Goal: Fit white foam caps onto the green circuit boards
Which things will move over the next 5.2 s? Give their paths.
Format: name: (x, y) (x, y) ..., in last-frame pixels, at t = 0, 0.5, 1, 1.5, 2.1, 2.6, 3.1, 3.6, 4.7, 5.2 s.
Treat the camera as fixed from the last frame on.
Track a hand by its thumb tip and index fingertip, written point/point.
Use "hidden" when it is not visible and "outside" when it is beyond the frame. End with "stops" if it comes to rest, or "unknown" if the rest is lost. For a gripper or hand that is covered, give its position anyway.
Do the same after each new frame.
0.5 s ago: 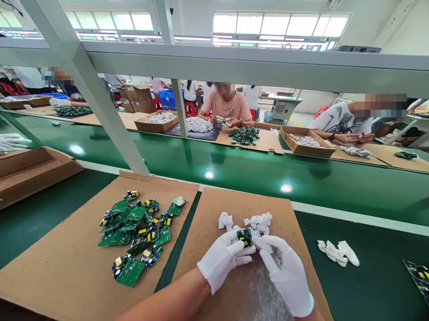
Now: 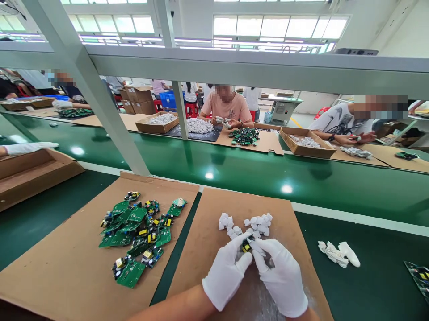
left hand: (254, 252)/(253, 231) (248, 239)/(252, 234) (257, 249)/(258, 251) (257, 248)/(256, 251) (251, 243)/(257, 249) (257, 255)/(263, 252) (252, 250)/(256, 250) (257, 254)/(261, 254) (251, 245)/(255, 255) (252, 245)/(260, 248)
right hand: (257, 252)/(255, 242) (257, 248)/(252, 236) (250, 257)/(248, 242) (250, 260)/(254, 228) (254, 250)/(248, 230) (257, 243)/(246, 235) (253, 249)/(249, 231) (254, 249)/(250, 229) (257, 240)/(245, 231) (250, 249)/(245, 233)

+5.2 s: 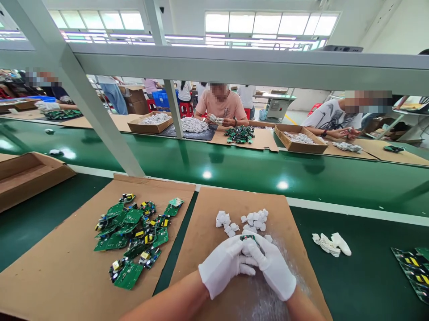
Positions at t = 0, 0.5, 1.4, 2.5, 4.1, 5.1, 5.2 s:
green circuit board: (247, 239) (251, 242) (236, 214) (154, 169) stops
green circuit board: (176, 203) (176, 203) (176, 203) (171, 208) (228, 226) (241, 237) (240, 236)
white foam cap: (247, 247) (251, 247) (234, 216) (154, 168) stops
left hand: (248, 240)/(256, 243) (256, 254)/(262, 243) (232, 210)/(232, 204) (178, 202)/(180, 195) (235, 229)/(233, 220) (251, 244)/(252, 238) (252, 246)/(254, 238)
right hand: (246, 245)/(242, 230) (249, 243)/(242, 233) (262, 243)/(256, 238) (255, 240)/(250, 237) unknown

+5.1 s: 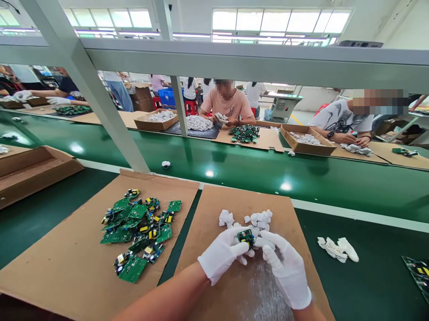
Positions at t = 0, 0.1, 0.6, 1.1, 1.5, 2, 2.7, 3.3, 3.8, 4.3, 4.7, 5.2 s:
green circuit board: (245, 237) (245, 236) (244, 237) (246, 239) (247, 239) (247, 239) (249, 238) (254, 237) (258, 249) (254, 250) (258, 246) (256, 244)
left hand: (255, 244)/(256, 239) (257, 246)/(258, 238) (250, 247)/(253, 230) (254, 246)/(258, 231) (256, 243)/(259, 242) (256, 241)/(258, 249) (251, 237)/(259, 234) (254, 241)/(261, 245) (252, 243)/(260, 242) (251, 246)/(256, 245) (256, 251)/(263, 245) (258, 248)/(263, 239)
right hand: (264, 245)/(259, 234) (261, 246)/(256, 234) (257, 250)/(254, 240) (256, 248)/(250, 237) (256, 248)/(251, 239) (250, 250)/(254, 229) (252, 248)/(246, 240) (260, 241)/(252, 223) (262, 239)/(250, 228) (255, 246)/(249, 231) (252, 253)/(247, 232) (253, 246)/(243, 233)

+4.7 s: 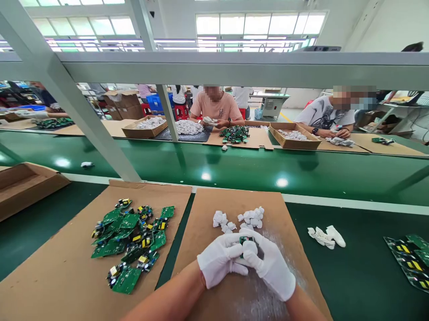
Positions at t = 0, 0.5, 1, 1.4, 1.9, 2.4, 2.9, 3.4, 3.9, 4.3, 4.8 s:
green circuit board: (246, 242) (244, 239) (244, 238) (243, 235) (245, 232) (244, 234) (244, 233) (246, 234) (245, 232) (247, 234) (232, 197)
white foam cap: (249, 249) (247, 246) (245, 244) (243, 242) (247, 240) (245, 241) (244, 241) (247, 243) (246, 240) (248, 241) (230, 201)
left hand: (248, 247)/(255, 241) (249, 245)/(255, 235) (248, 242)/(255, 235) (250, 241)/(252, 237) (240, 232)/(252, 235) (247, 239)/(253, 239) (245, 237)/(257, 237) (249, 243)/(258, 236) (242, 233)/(255, 234) (246, 239)/(255, 235) (225, 196)/(222, 188)
right hand: (244, 250)/(240, 230) (244, 243)/(235, 231) (243, 243)/(236, 233) (246, 240)/(233, 232) (244, 241)/(237, 235) (244, 244)/(236, 235) (251, 234)/(237, 235) (254, 232)/(238, 233) (251, 234)/(238, 233) (240, 248)/(236, 232) (255, 235)/(250, 225)

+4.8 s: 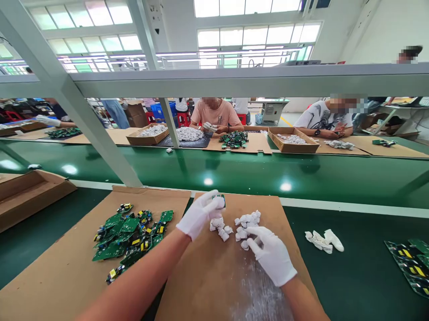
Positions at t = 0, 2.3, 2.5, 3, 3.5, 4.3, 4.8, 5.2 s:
green circuit board: (220, 200) (150, 183) stops
green circuit board: (166, 217) (230, 240) (227, 234) (230, 233) (232, 234) stops
white foam cap: (218, 203) (150, 182) stops
left hand: (220, 199)/(218, 192) (228, 230)/(239, 235) (224, 227)/(235, 226) (228, 230)/(237, 227) (231, 233)/(238, 229) (234, 234)/(241, 231) (234, 236)/(239, 230) (238, 239)/(243, 228)
right hand: (250, 238)/(246, 229) (272, 228)/(262, 239) (266, 230)/(255, 235) (249, 242)/(249, 235) (252, 239)/(251, 231) (254, 236)/(253, 233) (253, 238)/(249, 227) (246, 244)/(245, 237)

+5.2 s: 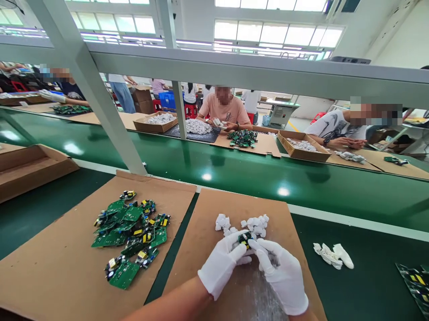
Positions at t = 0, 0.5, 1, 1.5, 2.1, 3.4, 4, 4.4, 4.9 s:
green circuit board: (245, 240) (243, 241) (245, 247) (243, 244) (248, 245) (250, 252) (252, 248) stops
left hand: (250, 243)/(253, 232) (250, 245)/(247, 226) (259, 255)/(261, 245) (254, 248)/(254, 251) (253, 247)/(257, 252) (250, 249)/(257, 245) (253, 249)/(263, 249) (256, 252)/(257, 248) (253, 249)/(260, 248)
right hand: (257, 249)/(254, 242) (252, 255)/(249, 238) (251, 252)/(245, 242) (244, 263)/(245, 236) (248, 256)/(253, 229) (253, 253)/(250, 231) (258, 251)/(252, 229) (255, 247)/(244, 234) (248, 253)/(245, 236)

